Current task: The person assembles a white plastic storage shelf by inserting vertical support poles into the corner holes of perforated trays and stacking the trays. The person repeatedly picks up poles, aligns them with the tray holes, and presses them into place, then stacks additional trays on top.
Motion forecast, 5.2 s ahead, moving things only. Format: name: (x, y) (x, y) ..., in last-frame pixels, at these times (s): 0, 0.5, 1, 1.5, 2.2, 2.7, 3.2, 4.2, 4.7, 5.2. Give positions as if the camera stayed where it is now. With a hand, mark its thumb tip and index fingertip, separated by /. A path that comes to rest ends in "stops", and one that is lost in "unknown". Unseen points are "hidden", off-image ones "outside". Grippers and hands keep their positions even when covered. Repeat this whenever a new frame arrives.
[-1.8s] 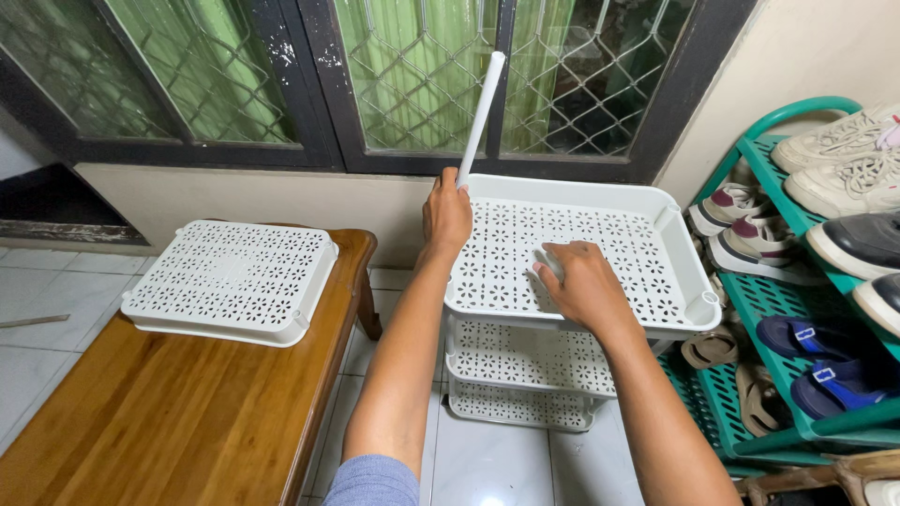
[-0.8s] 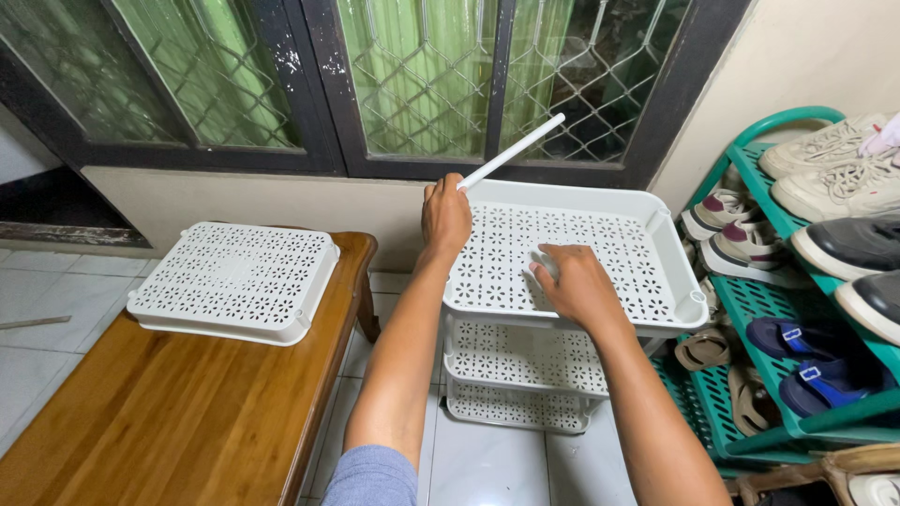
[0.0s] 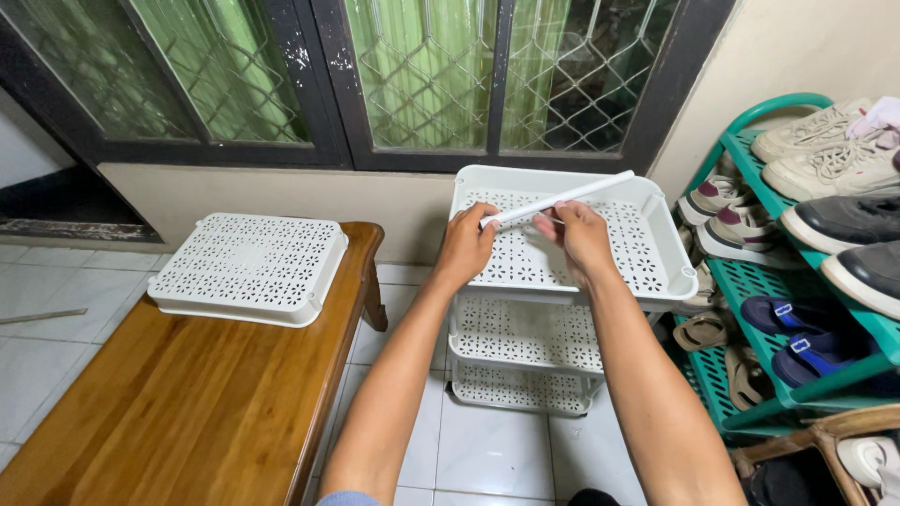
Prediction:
white plastic support pole: (555, 198) (564, 201) (564, 201) (549, 175) (481, 195) (475, 194) (477, 179) (429, 249) (286, 329) (136, 402)
left hand: (494, 224)/(496, 213) (500, 230)/(504, 215) (508, 240)/(512, 224) (513, 244)/(513, 232) (477, 199)/(480, 188) (472, 199)/(469, 180) (490, 202)/(487, 181) (444, 249)/(442, 235) (326, 319)/(330, 295) (220, 376)/(212, 353)
right hand: (563, 204)/(550, 210) (568, 202)/(564, 191) (568, 205)/(571, 186) (539, 212)/(533, 195) (515, 238)/(510, 219) (522, 240)/(514, 224) (516, 236)/(511, 217) (459, 313)/(448, 295) (360, 371)/(345, 358) (261, 423)/(250, 410)

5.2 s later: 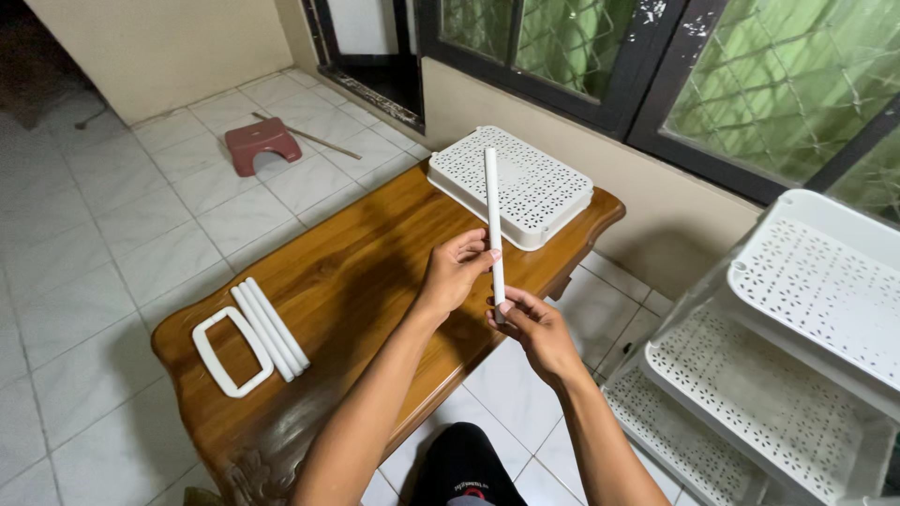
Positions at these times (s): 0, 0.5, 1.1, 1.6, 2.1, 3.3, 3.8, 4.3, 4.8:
white plastic support pole: (495, 233) (361, 246) (278, 305) (270, 303) (270, 300) (315, 295) hidden hidden hidden
white three-tier plastic shelf cart: (780, 372) (780, 372) (780, 372) (780, 372) (780, 372) (780, 372) (788, 353) (773, 343) (759, 336)
left hand: (495, 254)/(492, 234) (384, 263)/(374, 245) (311, 319)/(295, 294) (311, 323)/(293, 299) (310, 323)/(295, 300) (603, 277)/(606, 246) (754, 259)/(739, 236) (727, 264)/(710, 255) (707, 257)/(693, 250)
right hand: (506, 306)/(495, 292) (402, 308)/(399, 293) (327, 342)/(320, 332) (324, 342)/(321, 326) (320, 335)/(315, 322) (782, 315)/(794, 299) outside outside outside

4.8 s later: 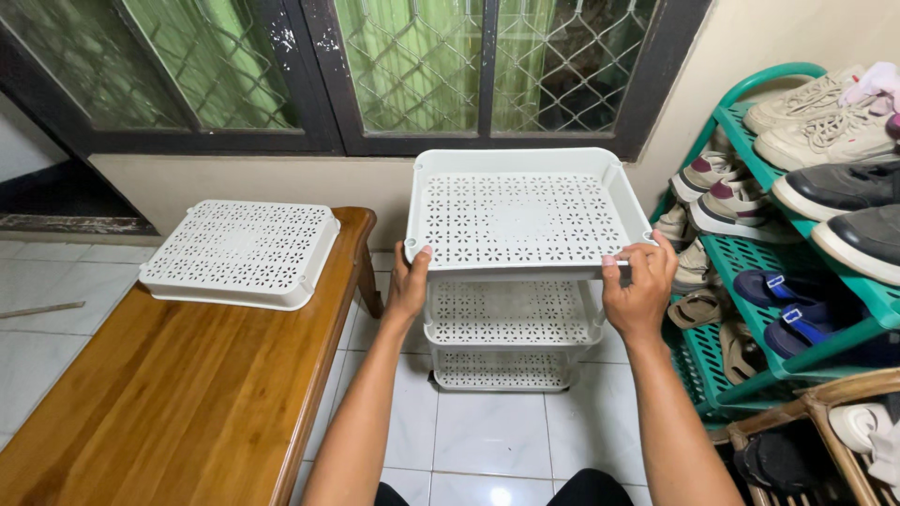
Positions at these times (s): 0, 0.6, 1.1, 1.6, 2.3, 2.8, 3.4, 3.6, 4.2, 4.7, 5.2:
left hand: (427, 248)/(422, 242) (406, 257)/(425, 246) (408, 264)/(426, 254) (409, 264)/(428, 257) (412, 266)/(431, 267) (412, 266)/(432, 266) (420, 267)/(432, 253) (419, 268)/(430, 251) (415, 265)/(436, 262) (413, 259)/(433, 262) (414, 258)/(432, 260)
right hand: (608, 258)/(620, 259) (613, 263)/(625, 260) (571, 256)/(579, 248) (428, 280)/(430, 255) (438, 275)/(427, 255) stops

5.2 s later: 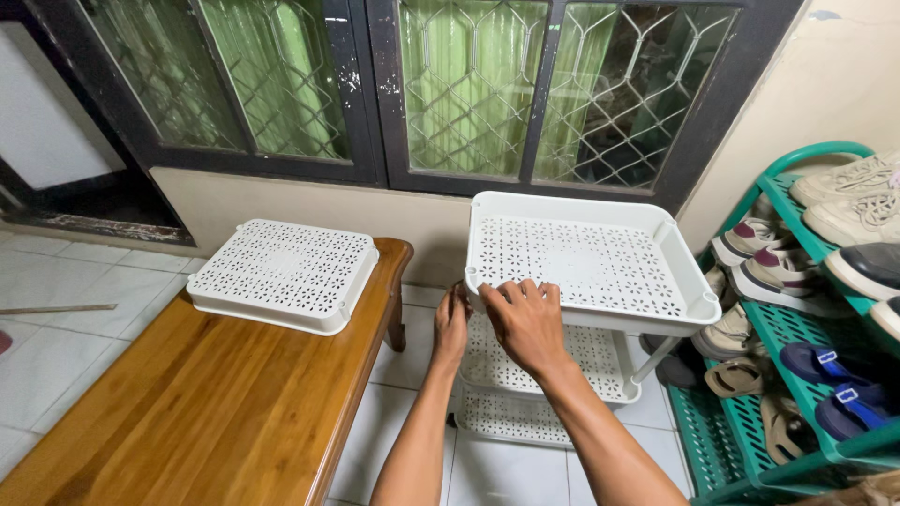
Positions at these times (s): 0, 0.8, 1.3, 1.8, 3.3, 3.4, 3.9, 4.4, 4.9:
left hand: (455, 290)/(472, 294) (447, 283)/(468, 290) (462, 274)/(468, 276) (476, 278)/(447, 259) (641, 322)/(687, 299) stops
right hand: (492, 304)/(481, 285) (492, 309)/(485, 285) (675, 297)/(689, 286) (725, 318)/(709, 303) (697, 321)/(674, 302) (695, 322)/(673, 303) (690, 326)/(675, 313) (686, 327)/(670, 311) (683, 326)/(668, 314)

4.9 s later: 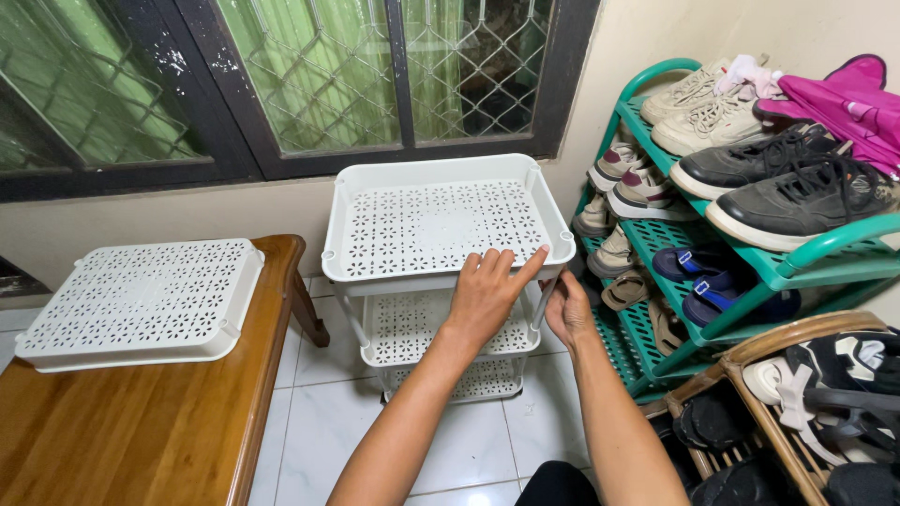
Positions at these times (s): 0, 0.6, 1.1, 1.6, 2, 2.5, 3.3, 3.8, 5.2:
left hand: (509, 279)/(545, 247) (507, 277)/(542, 246) (505, 276)/(540, 247) (504, 276)/(537, 247) (505, 277)/(535, 248) (503, 276)/(534, 249) (384, 285)/(323, 271) (361, 267)/(329, 279) (502, 315)/(499, 300)
right hand: (564, 269)/(552, 260) (563, 268)/(551, 262) (560, 267)/(549, 262) (548, 277)/(546, 259) (546, 274)/(545, 261) (552, 275)/(540, 268) (568, 283)/(559, 271) (554, 290)/(539, 290) (582, 217)/(554, 221)

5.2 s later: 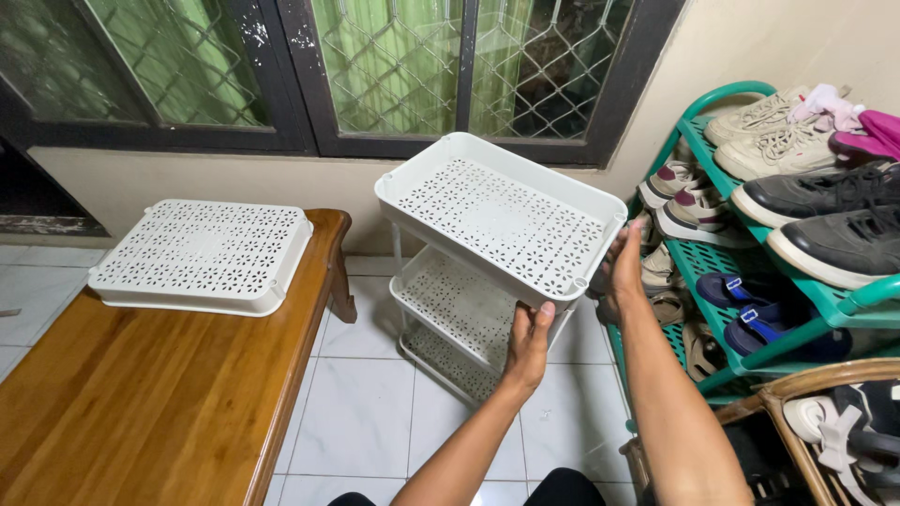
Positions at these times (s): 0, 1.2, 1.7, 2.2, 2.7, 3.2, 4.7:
white three-tier plastic shelf cart: (489, 267) (503, 262) (487, 264) (486, 263) (484, 264) (486, 261) (504, 254)
left hand: (548, 307)/(543, 293) (441, 257)/(467, 277) (392, 227)/(422, 248) (502, 308)/(484, 298) (540, 291)/(513, 273) (482, 289)/(484, 277) (427, 274)/(421, 253)
right hand: (636, 223)/(604, 223) (588, 268)/(564, 286) (542, 282)/(514, 293) (605, 228)/(567, 238) (566, 233)/(574, 225) (539, 254)/(574, 247) (620, 224)/(620, 210)

